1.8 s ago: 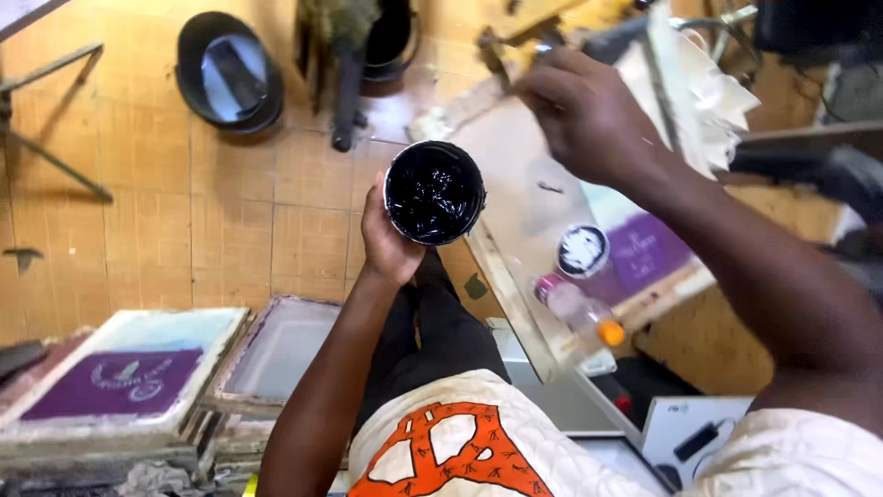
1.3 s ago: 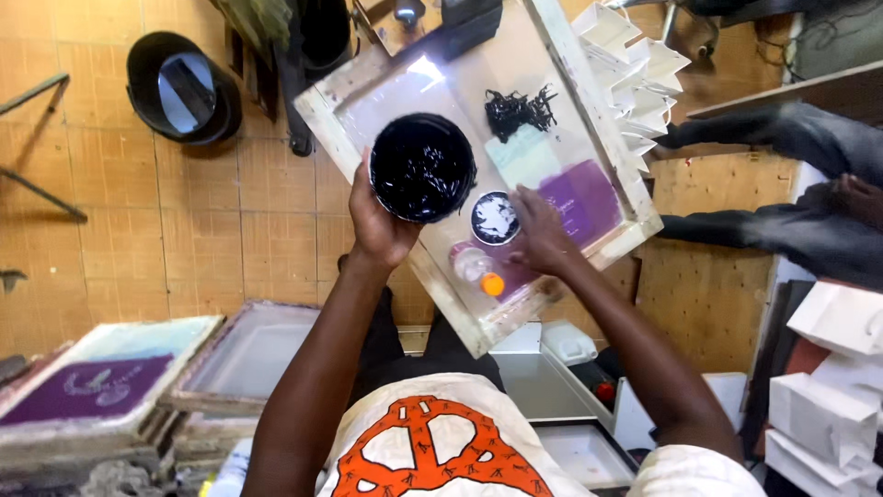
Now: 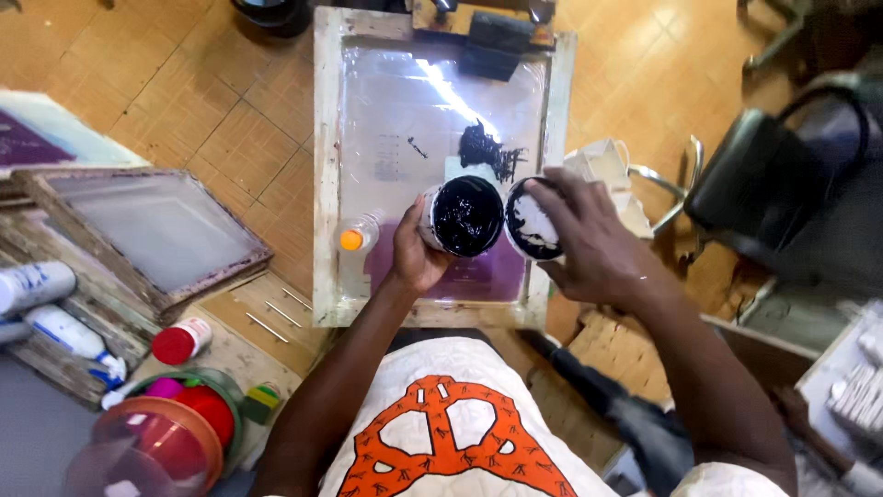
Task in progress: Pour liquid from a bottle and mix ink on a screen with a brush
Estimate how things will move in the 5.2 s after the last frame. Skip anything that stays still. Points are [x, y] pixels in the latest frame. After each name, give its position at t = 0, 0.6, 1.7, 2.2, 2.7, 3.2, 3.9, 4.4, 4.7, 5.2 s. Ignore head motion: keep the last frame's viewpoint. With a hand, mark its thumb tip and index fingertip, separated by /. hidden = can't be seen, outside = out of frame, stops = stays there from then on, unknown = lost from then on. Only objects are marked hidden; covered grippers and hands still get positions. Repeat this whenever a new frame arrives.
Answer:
white tub of black ink: [462, 217] [449, 230] [398, 241] [55, 316] outside outside [126, 323] [115, 289] stops
round white tub lid: [538, 218] [478, 228] [428, 226] [47, 315] outside outside [119, 322] [100, 291] stops
clear plastic bottle with orange cap: [359, 235] [359, 235] [359, 235] [359, 235] [359, 235] [359, 235] [359, 235] [359, 235] [359, 235] [367, 212]
left hand: [419, 189]/[452, 189] [428, 194]/[448, 184] [382, 187]/[413, 173] [139, 266]/[169, 230] outside/[25, 326] [45, 326]/[63, 317] [147, 325]/[163, 330] [228, 259]/[208, 242] [366, 238]/[313, 196] [399, 227]/[369, 202]
right hand: [542, 270]/[524, 183] [474, 259]/[470, 187] [490, 175]/[457, 178] [184, 230]/[173, 215] outside/[24, 307] [37, 306]/[85, 276] [196, 311]/[208, 301] [223, 337]/[225, 329] [318, 319]/[319, 310] [540, 41]/[511, 18]

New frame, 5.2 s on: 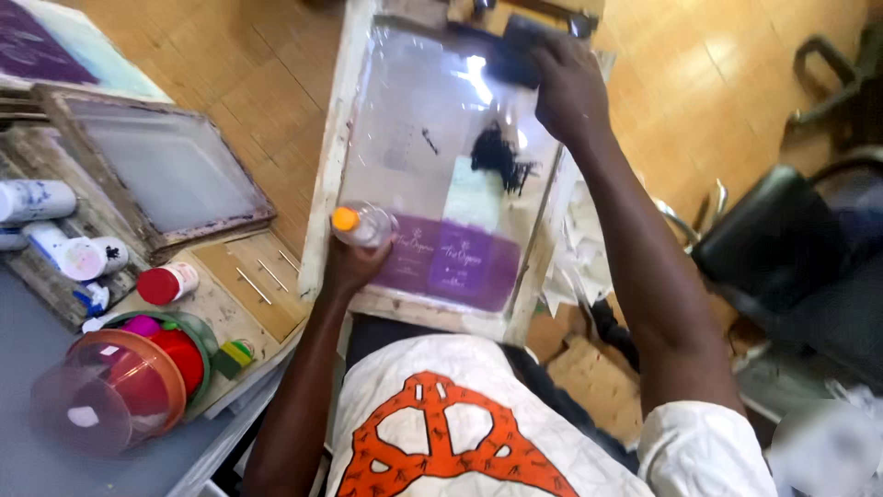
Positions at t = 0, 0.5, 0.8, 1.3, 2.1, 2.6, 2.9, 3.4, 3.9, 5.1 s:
clear plastic bottle with orange cap: [364, 225] [400, 202] [439, 168] [439, 145] [440, 141] [444, 144] [435, 158] [439, 163] [345, 210] [323, 239]
small black squeegee: [520, 51] [494, 81] [541, 142] [549, 166] [549, 166] [548, 164] [553, 165] [537, 151] [492, 134] [495, 130]
left hand: [394, 240]/[368, 211] [416, 230]/[385, 182] [431, 214]/[423, 160] [410, 169]/[407, 133] [408, 140]/[408, 142] [421, 148]/[420, 150] [409, 159]/[407, 164] [413, 194]/[404, 160] [376, 229]/[337, 200] [354, 263]/[325, 237]
right hand: [552, 78]/[527, 52] [500, 87]/[493, 79] [540, 137]/[552, 127] [559, 165]/[570, 158] [556, 164]/[568, 157] [558, 165]/[569, 155] [562, 165]/[573, 155] [541, 161]/[554, 141] [506, 151]/[495, 130] [507, 132]/[493, 121]

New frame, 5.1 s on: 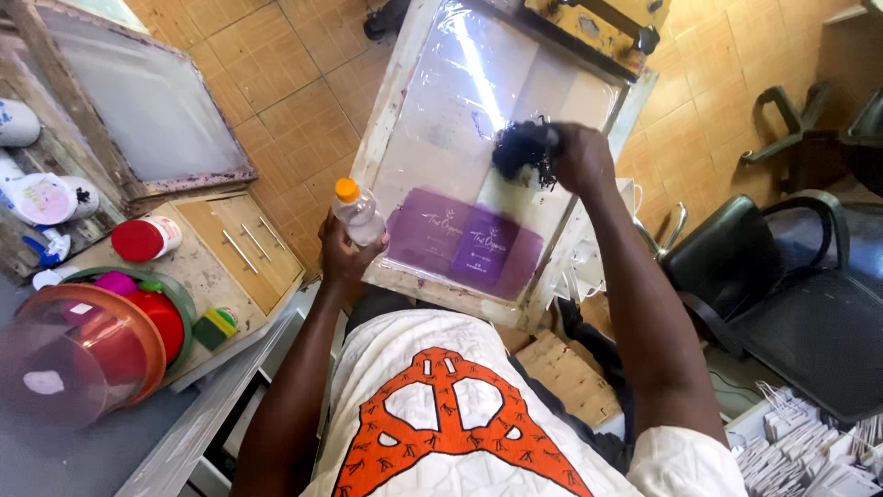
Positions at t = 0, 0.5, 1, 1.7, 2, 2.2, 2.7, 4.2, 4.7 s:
clear plastic bottle with orange cap: [359, 214] [357, 215] [357, 217] [358, 218] [359, 219] [355, 218] [383, 216] [469, 147] [470, 175]
small black squeegee: [531, 142] [536, 135] [509, 174] [529, 139] [498, 169] [513, 147] [519, 141] [570, 172] [570, 172]
left hand: [380, 245]/[354, 211] [380, 244]/[355, 213] [380, 244]/[352, 212] [382, 246]/[352, 216] [383, 246]/[354, 219] [377, 248]/[353, 218] [403, 241]/[378, 205] [463, 149]/[464, 146] [467, 192]/[450, 172]
right hand: [556, 148]/[543, 134] [558, 144]/[543, 124] [534, 192]/[519, 170] [545, 151]/[540, 135] [510, 189]/[505, 181] [536, 156]/[529, 135] [534, 150]/[526, 132] [573, 191]/[579, 169] [573, 190]/[578, 168]

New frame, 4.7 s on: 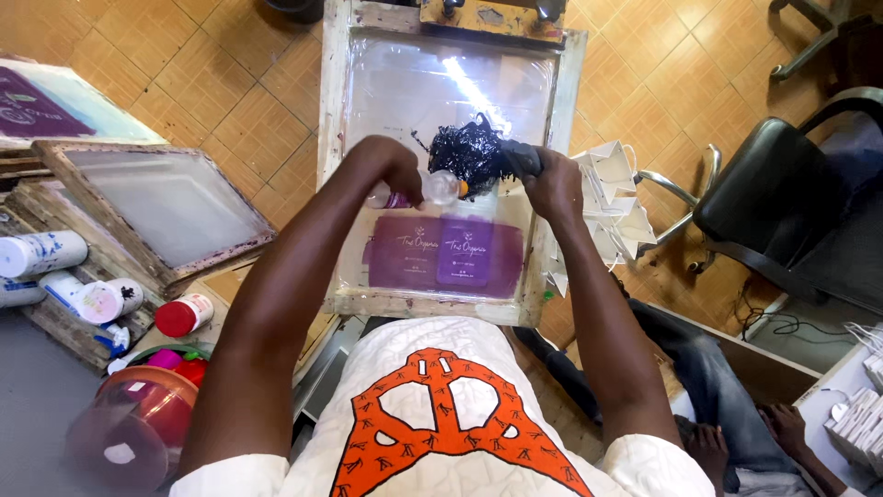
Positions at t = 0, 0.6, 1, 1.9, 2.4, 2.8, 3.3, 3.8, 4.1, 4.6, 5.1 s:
clear plastic bottle with orange cap: [419, 191] [417, 204] [430, 181] [411, 184] [402, 184] [343, 235] [320, 264] stops
small black squeegee: [519, 159] [517, 158] [521, 159] [523, 156] [522, 131] [494, 123] [468, 163] [470, 161] [456, 166] [445, 183] [455, 182]
left hand: [417, 207]/[402, 192] [428, 217]/[410, 220] [440, 185]/[423, 194] [424, 188]/[405, 198] [400, 231]/[389, 190] [370, 256]/[341, 220] [357, 276]/[327, 250] stops
right hand: [526, 175]/[526, 152] [525, 175]/[526, 152] [523, 177]/[527, 154] [524, 173]/[531, 149] [525, 143]/[536, 127] [499, 130]/[509, 119] [491, 178]/[478, 159] [484, 176]/[474, 159] [473, 179]/[460, 155] [459, 194]/[446, 179] [474, 191]/[463, 181]

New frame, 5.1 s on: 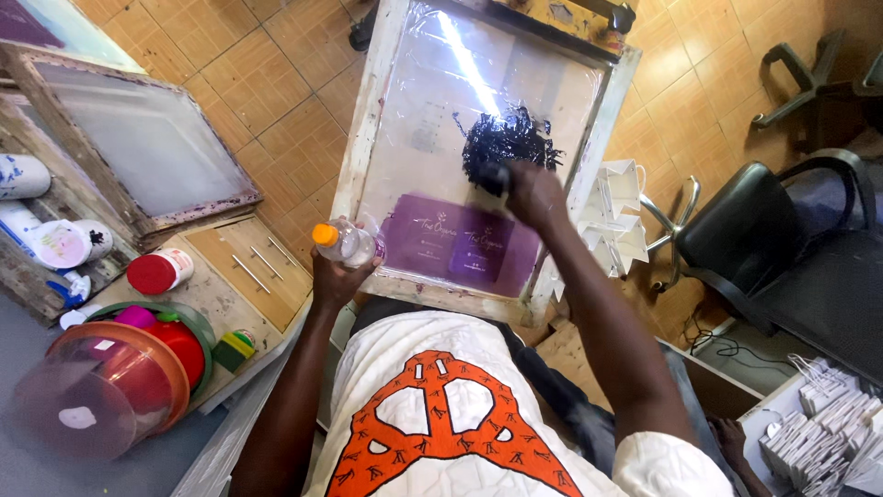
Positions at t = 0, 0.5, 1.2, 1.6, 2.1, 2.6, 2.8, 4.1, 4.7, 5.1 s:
small black squeegee: [495, 175] [498, 166] [496, 162] [486, 173] [488, 154] [485, 109] [471, 146] [489, 166] [507, 180] [512, 95]
right hand: [513, 188]/[502, 176] [517, 178]/[503, 156] [514, 179]/[502, 163] [495, 192]/[484, 172] [502, 165]/[489, 151] [475, 103]/[476, 112] [471, 148]/[461, 148] [512, 179]/[501, 165] [502, 198]/[497, 184] [540, 96]/[535, 88]

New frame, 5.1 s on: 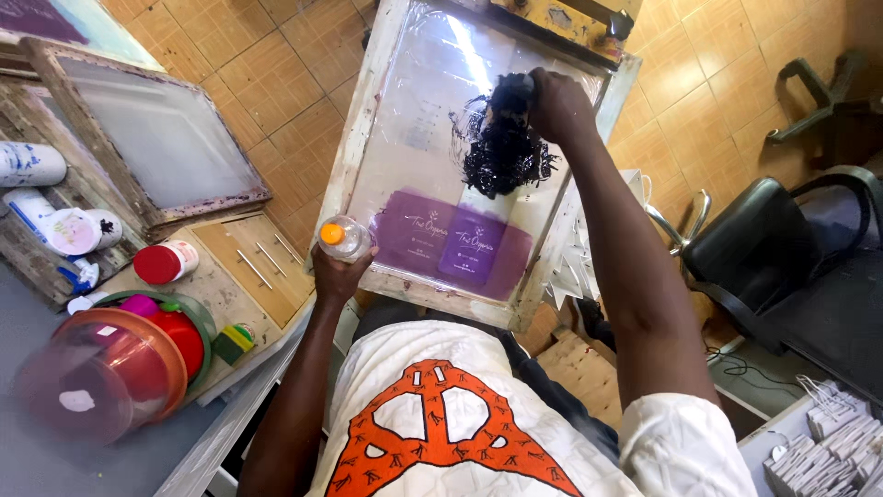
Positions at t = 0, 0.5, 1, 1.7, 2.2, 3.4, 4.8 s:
clear plastic bottle with orange cap: [344, 239] [346, 241] [342, 242] [339, 241] [342, 239] [385, 236] [395, 250]
small black squeegee: [512, 97] [544, 146] [492, 129] [494, 167] [503, 132] [497, 154] [463, 128]
left hand: [377, 250]/[342, 223] [376, 252]/[344, 223] [373, 250]/[343, 218] [374, 251]/[346, 222] [374, 251]/[346, 223] [420, 254]/[380, 221] [417, 260]/[387, 222]
right hand: [539, 98]/[534, 90] [544, 140]/[553, 142] [509, 124]/[497, 132] [512, 184]/[499, 166] [520, 152]/[509, 126] [511, 178]/[503, 159] [454, 129]/[450, 131]

